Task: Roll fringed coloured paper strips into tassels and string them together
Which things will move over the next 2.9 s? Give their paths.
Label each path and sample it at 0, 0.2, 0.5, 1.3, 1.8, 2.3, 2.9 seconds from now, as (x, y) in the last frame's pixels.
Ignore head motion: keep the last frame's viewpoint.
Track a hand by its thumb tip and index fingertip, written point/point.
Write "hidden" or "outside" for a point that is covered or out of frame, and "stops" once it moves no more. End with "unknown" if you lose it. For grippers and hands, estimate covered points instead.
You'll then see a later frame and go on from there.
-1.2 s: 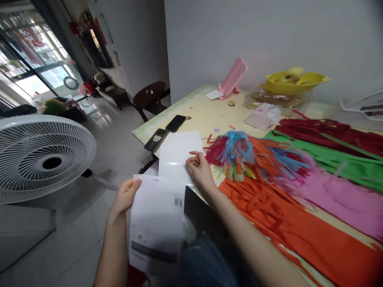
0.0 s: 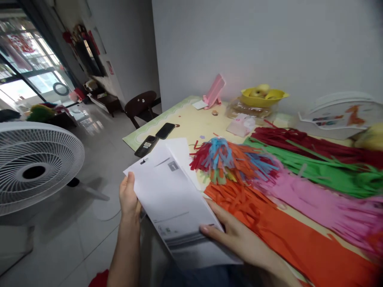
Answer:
white packaging bag with tassel picture: (177, 209) (177, 160) (181, 162) (179, 159) (183, 160) stops
multicoloured tassel bundle: (229, 159) (229, 159) (230, 153) (239, 162) (228, 195) (217, 208) (210, 204)
left hand: (132, 170)/(140, 168) (137, 167)/(138, 159) (174, 180)/(170, 169) (185, 179)/(188, 170) (187, 176)/(188, 167) (185, 178)/(188, 169) (182, 187)/(190, 172)
right hand: (203, 214)/(195, 190) (199, 191)/(191, 168) (201, 144)/(210, 130) (253, 168)/(234, 145) (237, 204)/(216, 190) (218, 200)/(191, 188) (212, 196)/(194, 181)

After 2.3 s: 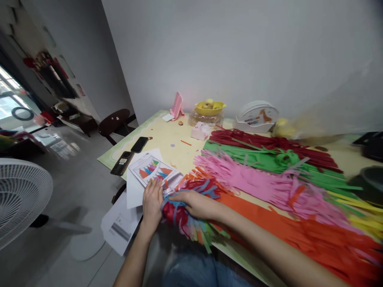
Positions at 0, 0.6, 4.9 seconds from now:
white packaging bag with tassel picture: (156, 174) (158, 174) (186, 253)
multicoloured tassel bundle: (193, 212) (187, 210) outside
left hand: (160, 190)/(162, 180) (159, 199)/(164, 182) (154, 215)/(153, 212)
right hand: (188, 204)/(165, 198) (183, 201)/(168, 191) outside/(251, 230)

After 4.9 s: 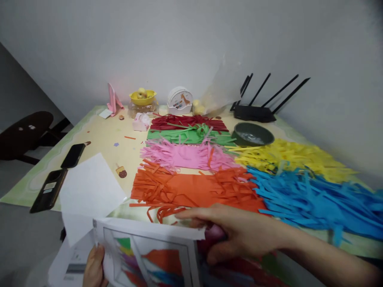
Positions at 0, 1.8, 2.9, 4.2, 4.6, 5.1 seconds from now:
white packaging bag with tassel picture: (150, 257) (159, 238) (185, 206) (190, 239) (190, 241) (190, 245)
left hand: (106, 243)/(108, 236) (125, 249)/(124, 227) (182, 229)/(177, 216) (162, 207)/(160, 207) (161, 207)/(159, 209) (161, 207)/(165, 202)
right hand: (210, 262)/(179, 219) (195, 231)/(187, 218) (201, 207)/(199, 200) (213, 207)/(211, 197) (209, 206)/(208, 201) (209, 208)/(202, 207)

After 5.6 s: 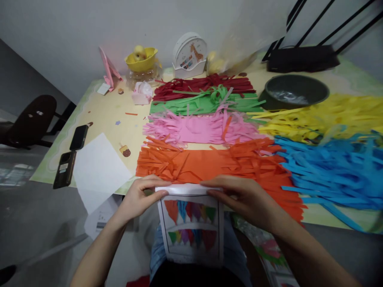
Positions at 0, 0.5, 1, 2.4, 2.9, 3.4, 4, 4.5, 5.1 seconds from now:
white packaging bag with tassel picture: (191, 225) (193, 228) (193, 230) (190, 229) (186, 234) (184, 234) (171, 229) (106, 246) (117, 231)
left hand: (167, 192)/(171, 186) (169, 189)/(175, 185) (166, 193)/(177, 189) (169, 209)/(180, 198) (170, 210)/(173, 182) (169, 211)/(171, 185) (153, 199)/(155, 197) (98, 234)/(99, 227) (122, 212)/(125, 210)
right hand: (208, 190)/(198, 187) (211, 190)/(200, 191) (213, 194)/(201, 194) (213, 207)/(196, 197) (176, 202)/(171, 200) (165, 207)/(157, 206) (177, 196)/(169, 194) (123, 199)/(119, 199) (124, 171)/(120, 169)

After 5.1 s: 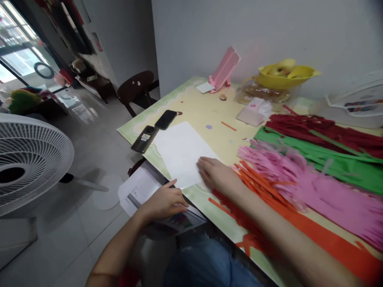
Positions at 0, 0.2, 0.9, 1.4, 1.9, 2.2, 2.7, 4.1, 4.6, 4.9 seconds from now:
white packaging bag with tassel picture: (174, 223) (178, 221) (174, 225) (174, 227) (173, 229) (176, 242) outside hidden hidden hidden
left hand: (187, 210)/(187, 209) (189, 209)/(189, 208) (190, 207)/(189, 207) (189, 207)/(189, 208) (190, 206)/(189, 206) (183, 214)/(185, 211) (313, 276)/(320, 276) outside outside outside
right hand: (201, 171)/(196, 165) (188, 174)/(180, 167) (186, 173)/(178, 168) (187, 174)/(177, 167) (192, 164)/(190, 156) (238, 182)/(244, 166) outside unknown

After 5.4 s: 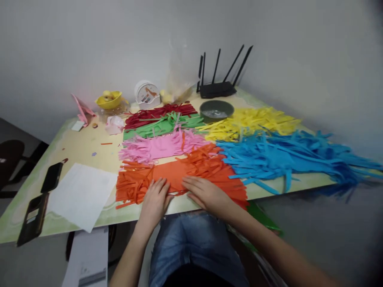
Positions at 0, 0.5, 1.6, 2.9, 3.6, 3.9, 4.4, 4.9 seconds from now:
orange fringed paper sheet: (174, 174) (174, 174) (172, 175) (170, 163) (131, 140) (149, 152) (153, 139) (157, 141)
left hand: (172, 196)/(172, 185) (152, 193)/(149, 189) (175, 182)/(173, 184) (147, 160)/(148, 158) (124, 154)/(123, 154) (135, 160)/(140, 155) (130, 138)/(130, 140) (128, 148)/(137, 145)
right hand: (193, 193)/(183, 185) (191, 188)/(181, 185) (185, 180)/(186, 181) (173, 197)/(174, 190) (161, 172)/(156, 150) (158, 150)/(147, 143) (162, 132)/(164, 136) (181, 133)/(170, 136)

